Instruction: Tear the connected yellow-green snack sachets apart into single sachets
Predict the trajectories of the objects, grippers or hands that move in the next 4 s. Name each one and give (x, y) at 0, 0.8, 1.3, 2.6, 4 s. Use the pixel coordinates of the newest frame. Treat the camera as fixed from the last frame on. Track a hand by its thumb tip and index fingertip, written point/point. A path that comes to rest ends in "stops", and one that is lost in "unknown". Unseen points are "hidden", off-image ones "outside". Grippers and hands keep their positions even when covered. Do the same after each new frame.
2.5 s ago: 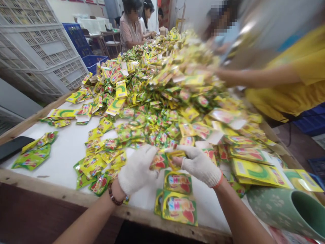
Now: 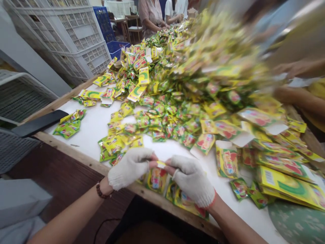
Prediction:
yellow-green watermelon snack packet: (157, 179) (159, 179) (160, 175) (192, 175) (192, 175)
small yellow-green sachets: hidden hidden hidden (192, 141) (184, 148)
left hand: (156, 162)/(156, 165) (158, 162)/(154, 167) (159, 168)/(160, 157) (154, 120)/(157, 117) (185, 148)/(177, 146)
right hand: (167, 166)/(167, 173) (171, 162)/(175, 176) (176, 168)/(171, 174) (195, 140)/(193, 134) (191, 145)/(191, 140)

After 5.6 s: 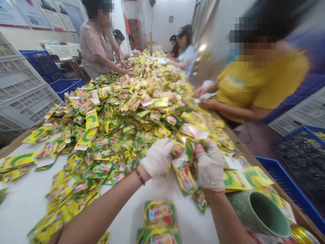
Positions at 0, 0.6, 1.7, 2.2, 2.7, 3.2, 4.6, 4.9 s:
yellow-green watermelon snack packet: (176, 149) (152, 173) (145, 180) (145, 179) (138, 190) (122, 225) (115, 242) (152, 237)
small yellow-green sachets: (193, 150) (168, 170) (154, 175) hidden hidden hidden hidden hidden
left hand: (169, 154)/(175, 148) (148, 176)/(153, 161) (140, 185)/(142, 170) (140, 183)/(140, 169) (138, 185)/(135, 176) (119, 214)/(118, 208) (109, 235)/(112, 221) (140, 233)/(147, 224)
right hand: (196, 144)/(194, 141) (167, 164)/(168, 163) (155, 173)/(157, 176) (151, 174)/(149, 172) (145, 182)/(147, 182) (128, 215)/(118, 209) (126, 228)/(120, 234) (153, 177)/(152, 177)

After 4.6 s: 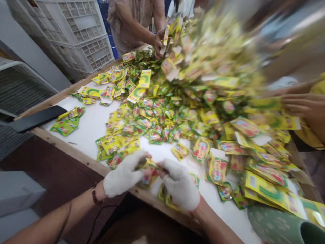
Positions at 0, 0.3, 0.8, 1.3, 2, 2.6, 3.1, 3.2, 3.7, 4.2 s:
yellow-green watermelon snack packet: (149, 173) (181, 187) (183, 195) stops
yellow-green watermelon snack packet: (201, 149) (201, 149) (201, 149) (201, 149) (201, 149) (201, 149) (193, 147) (186, 143) (185, 150) (181, 146)
small yellow-green sachets: (180, 151) (180, 151) (180, 149) (180, 150) (175, 153) (248, 143) (235, 143) (222, 144) (201, 147) (197, 147)
left hand: (149, 166)/(151, 160) (175, 178)/(180, 176) (154, 136)/(155, 134) (156, 146)/(155, 149) (170, 146)/(167, 146) (201, 143)/(204, 142) (191, 150)/(192, 138) (188, 151)/(185, 133) (181, 152)/(179, 141) (178, 149)/(178, 138)
right hand: (162, 169)/(156, 170) (194, 146)/(190, 147) (186, 152)/(180, 147) (182, 149)/(177, 144) (178, 152)/(176, 150) (240, 137)/(241, 136) (231, 136)/(230, 137) (220, 137)/(220, 138) (200, 142)/(200, 149) (196, 146)/(193, 149)

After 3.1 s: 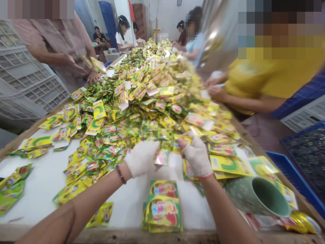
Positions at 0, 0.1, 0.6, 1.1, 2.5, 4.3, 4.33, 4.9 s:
yellow-green watermelon snack packet: (161, 158) (153, 158) (152, 166) (149, 163) (129, 213) (125, 195) (125, 193) (163, 195)
small yellow-green sachets: (182, 143) (173, 148) (162, 157) (159, 159) hidden hidden hidden hidden
left hand: (161, 161)/(159, 149) (158, 164)/(151, 148) (153, 168)/(147, 158) (150, 166)/(145, 156) (124, 195)/(125, 194) (125, 193)/(126, 183) (125, 190)/(128, 182) (157, 166)/(158, 169)
right hand: (178, 138)/(181, 138) (171, 143)/(174, 142) (161, 152)/(164, 159) (160, 158)/(158, 161) (141, 195)/(138, 204) (138, 188)/(134, 193) (139, 184)/(135, 188) (179, 152)/(177, 152)

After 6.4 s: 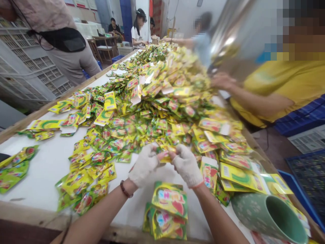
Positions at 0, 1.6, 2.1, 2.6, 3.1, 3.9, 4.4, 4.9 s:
yellow-green watermelon snack packet: hidden (195, 138) (160, 155) (162, 163) (160, 159) (161, 164) (157, 159) (157, 161)
small yellow-green sachets: (166, 155) (212, 143) (179, 156) (181, 166) (172, 159) (173, 164) (179, 152) (173, 161)
left hand: (165, 151)/(158, 151) (200, 128)/(196, 122) (158, 158)/(158, 148) (159, 165)/(161, 153) (159, 162)/(159, 154) (154, 167)/(161, 156) (159, 162)/(157, 152) (158, 164)/(158, 154)
right hand: (170, 151)/(176, 157) (207, 139)/(204, 135) (178, 154)/(177, 156) (177, 165)/(172, 162) (169, 158)/(168, 158) (174, 159)/(173, 155) (175, 152)/(180, 144) (169, 159)/(168, 156)

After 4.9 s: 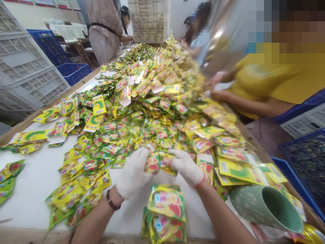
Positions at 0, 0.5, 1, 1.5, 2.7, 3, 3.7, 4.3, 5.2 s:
yellow-green watermelon snack packet: (152, 163) (157, 164) (158, 162) (157, 167) (158, 171) (163, 171) (161, 172) (170, 179) (168, 176)
left hand: (154, 167)/(152, 156) (153, 168)/(156, 155) (160, 165)/(159, 151) (156, 162)/(154, 153) (158, 167)/(156, 154) (159, 172)/(162, 157) (159, 168)/(161, 163) (175, 171)/(172, 175) (170, 150)/(172, 150)
right hand: (163, 160)/(162, 157) (167, 160)/(169, 161) (161, 166)/(159, 168) (163, 158)/(162, 159) (163, 164)/(159, 167) (165, 159)/(162, 161) (166, 167)/(157, 165) (167, 150)/(167, 143) (179, 153)/(176, 147)

